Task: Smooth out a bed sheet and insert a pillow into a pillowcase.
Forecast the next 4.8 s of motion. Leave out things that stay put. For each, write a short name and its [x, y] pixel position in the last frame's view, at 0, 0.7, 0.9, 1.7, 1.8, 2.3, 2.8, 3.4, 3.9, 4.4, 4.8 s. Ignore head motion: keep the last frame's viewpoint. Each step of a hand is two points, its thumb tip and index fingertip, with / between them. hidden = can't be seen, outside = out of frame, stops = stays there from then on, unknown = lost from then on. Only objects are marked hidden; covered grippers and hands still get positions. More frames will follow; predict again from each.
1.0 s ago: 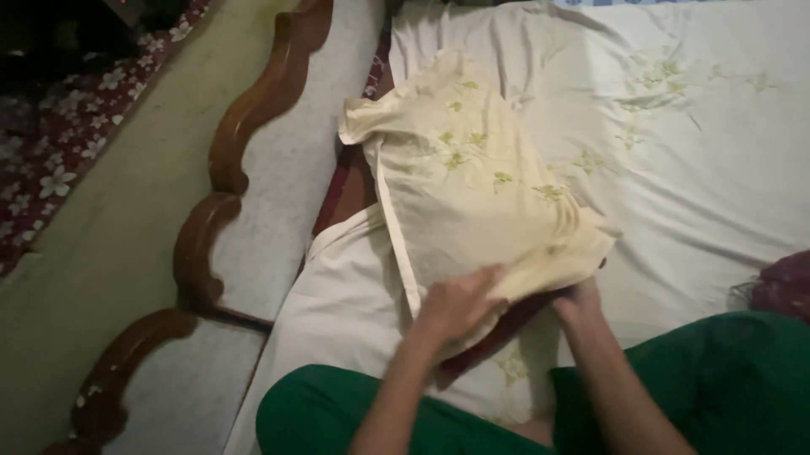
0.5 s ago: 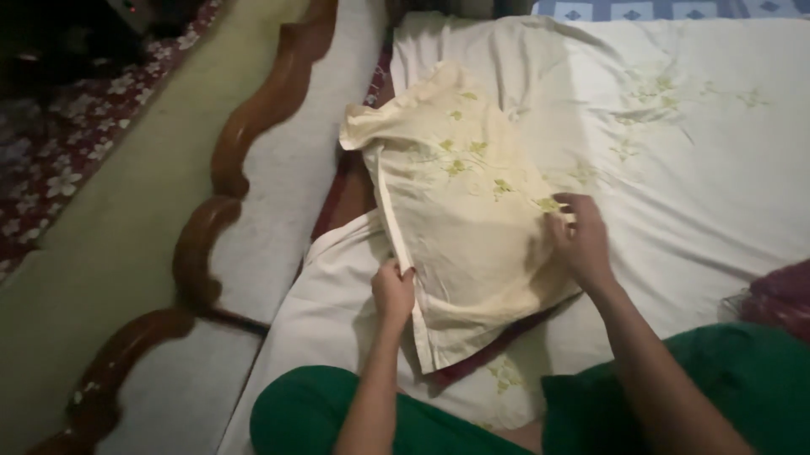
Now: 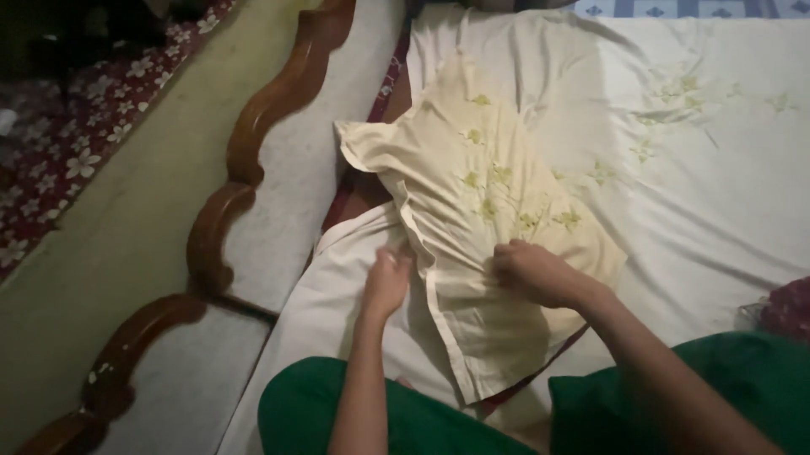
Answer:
cream embroidered pillowcase: [487, 234] [493, 228] [486, 226] [508, 237] [540, 221] [471, 148] [446, 167] [450, 177] [461, 172] [480, 167] [506, 171]
maroon pillow: [521, 382] [533, 379] [528, 376] [566, 363] [622, 351] [533, 279] [490, 291] [485, 303] [497, 291] [511, 270] [524, 288]
left hand: [414, 261]/[403, 259] [420, 256]/[413, 248] [437, 256]/[407, 233] [443, 277]/[418, 243] [460, 276]/[437, 239] [370, 247]/[375, 240] [446, 252]/[429, 226] [444, 251]/[437, 251] [408, 263]/[404, 255] [399, 232]/[403, 215] [414, 249]/[409, 234]
right hand: [500, 276]/[504, 277] [471, 266]/[475, 260] [474, 285]/[470, 281] [556, 196]/[555, 188] [578, 168]/[578, 152] [427, 298]/[424, 284] [485, 254]/[487, 238] [497, 262]/[504, 248] [582, 262]/[582, 249] [624, 208]/[614, 213] [624, 233]/[615, 224]

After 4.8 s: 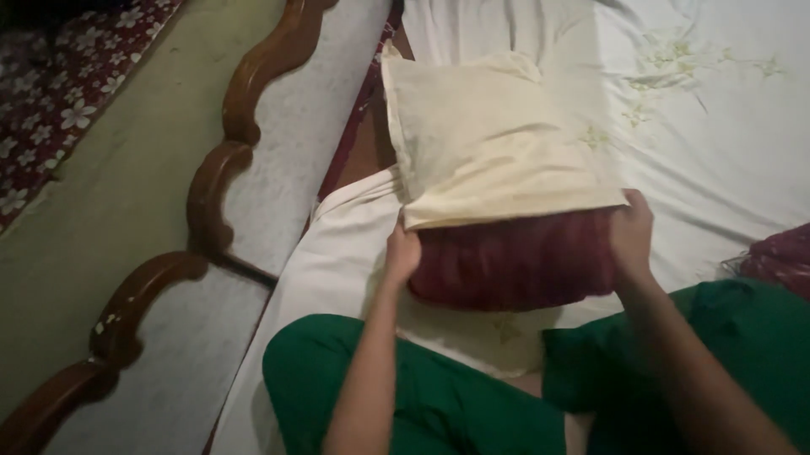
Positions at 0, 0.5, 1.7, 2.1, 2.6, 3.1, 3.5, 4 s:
cream embroidered pillowcase: [494, 144] [485, 191] [489, 193] [471, 183] [477, 180] [485, 183] [474, 176] [487, 158]
maroon pillow: [513, 259] [510, 325] [499, 328] [486, 317] [490, 325] [496, 315] [473, 312] [465, 263]
left hand: [404, 225]/[398, 211] [405, 307]/[406, 286] [408, 202]/[409, 202] [414, 206]/[388, 196] [477, 209]/[475, 171] [476, 217]/[465, 184] [454, 302]/[466, 224] [400, 242]/[383, 221]
right hand: [609, 202]/[601, 193] [604, 281]/[598, 286] [542, 168]/[555, 151] [527, 167]/[529, 161] [495, 210]/[490, 179] [504, 200]/[507, 172] [506, 318]/[482, 240] [527, 256]/[569, 207]

